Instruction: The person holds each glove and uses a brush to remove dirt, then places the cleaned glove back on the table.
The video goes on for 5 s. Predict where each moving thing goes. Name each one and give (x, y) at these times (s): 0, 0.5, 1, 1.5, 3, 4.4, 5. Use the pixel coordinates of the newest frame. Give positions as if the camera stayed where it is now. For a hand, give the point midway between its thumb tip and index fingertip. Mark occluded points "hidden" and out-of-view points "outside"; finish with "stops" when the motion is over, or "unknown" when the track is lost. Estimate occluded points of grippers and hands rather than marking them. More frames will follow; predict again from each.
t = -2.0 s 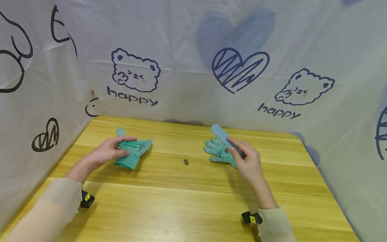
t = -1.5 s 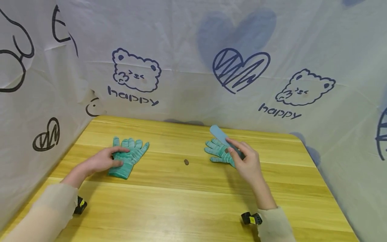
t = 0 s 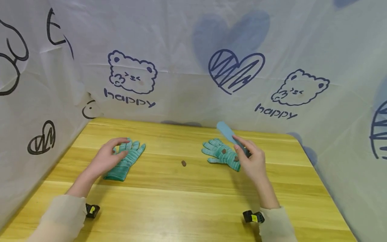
green knit glove: (222, 154) (222, 154) (222, 154) (225, 154) (216, 158) (210, 164) (208, 161)
light blue brush: (232, 138) (249, 135) (254, 135) (252, 135) stops
small brown dirt clump: (224, 151) (224, 151) (224, 151) (224, 151) (216, 155) (213, 161) (212, 157)
brown dirt clump: (236, 159) (236, 159) (236, 159) (236, 159) (215, 168) (206, 173) (204, 167)
left hand: (131, 144) (167, 133) (208, 147) (218, 160) (206, 154) (206, 158) (204, 155)
right hand: (231, 140) (246, 137) (251, 137) (249, 137) stops

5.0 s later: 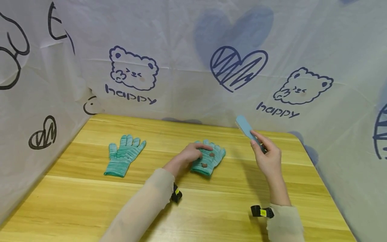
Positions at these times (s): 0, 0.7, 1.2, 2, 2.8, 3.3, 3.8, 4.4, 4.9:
green knit glove: (208, 159) (202, 149) (196, 150) (189, 147) (193, 150) (193, 151) (193, 150) stops
light blue brush: (251, 133) (243, 135) (225, 139) (208, 147) (211, 146) (208, 147) (204, 150) (213, 143) (220, 141)
small brown dirt clump: (212, 155) (205, 143) (199, 144) hidden hidden hidden hidden hidden hidden
brown dirt clump: (204, 165) (199, 157) (194, 160) (189, 156) (190, 159) (192, 160) (191, 158) stops
left hand: (204, 153) (198, 141) (191, 143) (185, 138) (187, 141) stops
right hand: (248, 136) (240, 137) (224, 141) (208, 148) (211, 147) (208, 149) (204, 151) (213, 146) (219, 142)

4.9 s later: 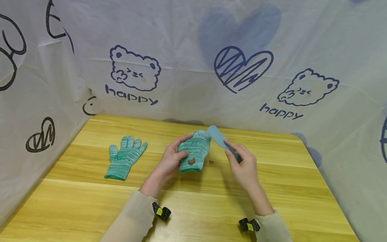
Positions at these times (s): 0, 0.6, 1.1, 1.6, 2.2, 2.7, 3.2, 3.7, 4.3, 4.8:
green knit glove: (194, 151) (191, 149) (194, 152) (196, 152) (193, 149) (194, 152) (189, 144) (189, 144) (193, 149) (196, 149)
light blue brush: (224, 143) (216, 147) (206, 153) (210, 151) (225, 143) (208, 152) (205, 158) (215, 150) (208, 153) (204, 156)
left hand: (189, 143) (186, 140) (189, 142) (190, 142) (188, 141) (188, 141) (183, 140) (182, 139) (187, 142) (189, 143)
right hand: (223, 144) (216, 148) (206, 154) (211, 152) (223, 145) (208, 153) (205, 158) (215, 151) (208, 154) (205, 157)

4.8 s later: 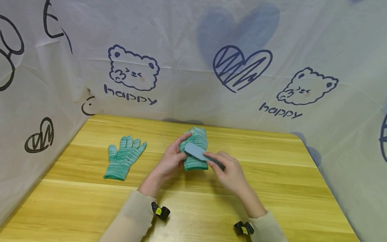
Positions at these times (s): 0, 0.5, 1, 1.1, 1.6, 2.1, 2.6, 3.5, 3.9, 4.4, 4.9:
green knit glove: (195, 149) (195, 150) (195, 150) (195, 150) (195, 149) (195, 149) (195, 151) (166, 153) (163, 155) (163, 160) (164, 160)
light blue brush: (203, 155) (207, 153) (210, 151) (210, 150) (212, 149) (213, 148) (228, 141) (243, 154) (238, 162) (237, 165) (237, 169)
left hand: (188, 143) (189, 143) (189, 143) (189, 143) (189, 144) (190, 144) (189, 144) (166, 145) (164, 148) (160, 153) (159, 155)
right hand: (204, 156) (207, 154) (210, 152) (210, 152) (211, 150) (214, 149) (226, 143) (241, 154) (237, 161) (236, 165) (233, 168)

